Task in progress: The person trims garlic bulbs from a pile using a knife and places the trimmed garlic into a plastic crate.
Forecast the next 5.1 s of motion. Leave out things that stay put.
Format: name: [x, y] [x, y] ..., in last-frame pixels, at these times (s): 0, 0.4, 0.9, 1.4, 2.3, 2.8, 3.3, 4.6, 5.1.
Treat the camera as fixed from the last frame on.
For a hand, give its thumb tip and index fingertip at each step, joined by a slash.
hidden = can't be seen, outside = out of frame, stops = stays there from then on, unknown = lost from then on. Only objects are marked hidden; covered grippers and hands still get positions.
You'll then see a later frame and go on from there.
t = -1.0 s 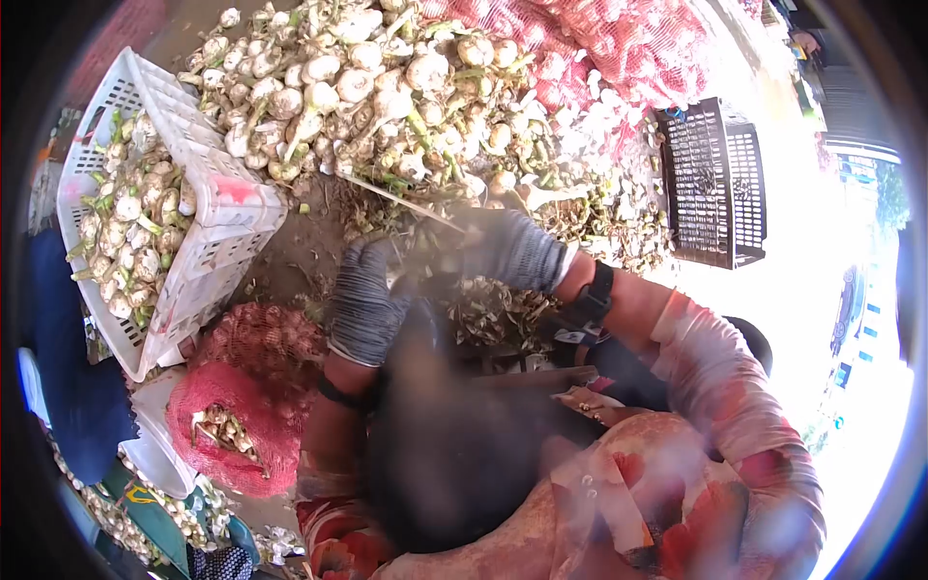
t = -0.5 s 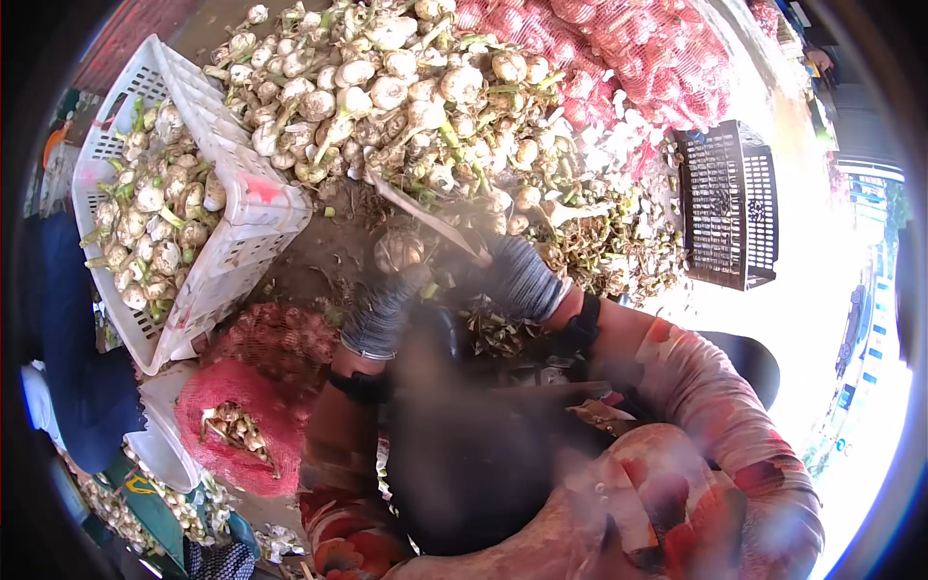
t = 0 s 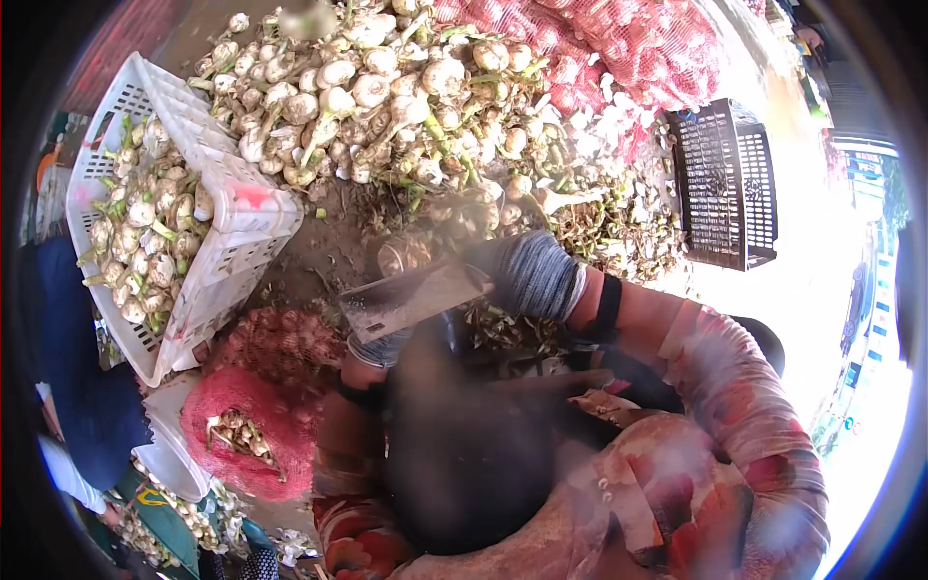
broad-bladed knife: [415, 300] [495, 197] [517, 191] [542, 150] outside [818, 93] [678, 192] [649, 183] [654, 184]
garlic bulb: [403, 257] [338, 282] hidden hidden hidden hidden hidden hidden hidden
garlic bulb: hidden hidden hidden hidden [595, 68] [775, 148] [650, 163] [646, 218] [642, 213]
left hand: [414, 305]/[412, 281] [375, 280]/[339, 253] [485, 201]/[490, 183] [456, 213]/[474, 170] [643, 135]/[530, 33] [793, 202]/[761, 106] [656, 192]/[655, 165] [648, 179]/[638, 180] [649, 221]/[638, 215]
right hand: [491, 287]/[474, 267] [543, 218]/[552, 210] [546, 233]/[560, 216] [540, 242]/[534, 228] [647, 148]/[591, 54] [841, 149]/[847, 126] [708, 217]/[709, 197] [670, 235]/[661, 203] [659, 221]/[659, 217]

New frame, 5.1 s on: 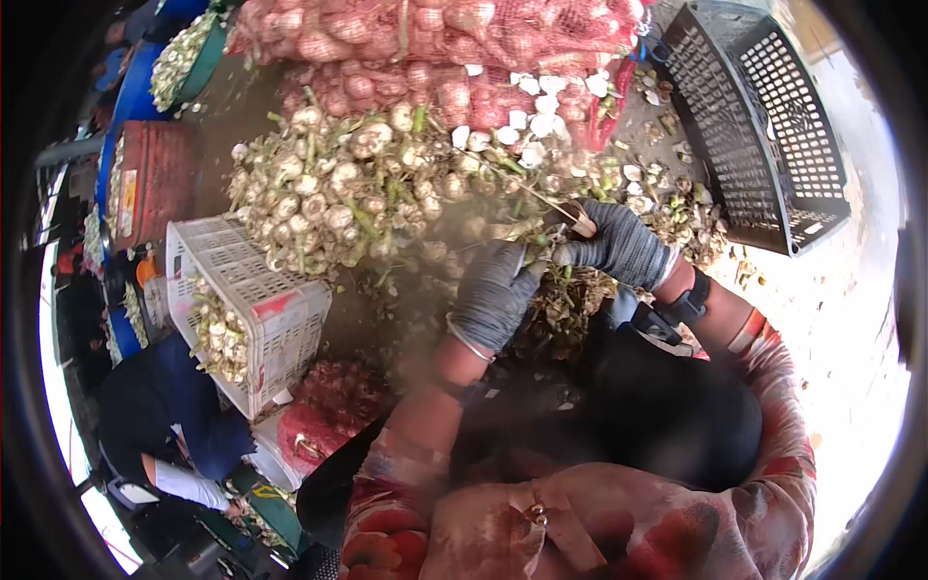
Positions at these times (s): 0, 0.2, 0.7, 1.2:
broad-bladed knife: [551, 204] [547, 162] [502, 163] [625, 125]
garlic bulb: [534, 252] [481, 247] [476, 277] hidden
left hand: [541, 261]/[535, 254] [478, 272]/[484, 268] [487, 305]/[472, 253] [414, 251]/[411, 232]
right hand: [558, 256]/[578, 240] [558, 223]/[563, 218] [515, 263]/[509, 241] [612, 192]/[609, 190]

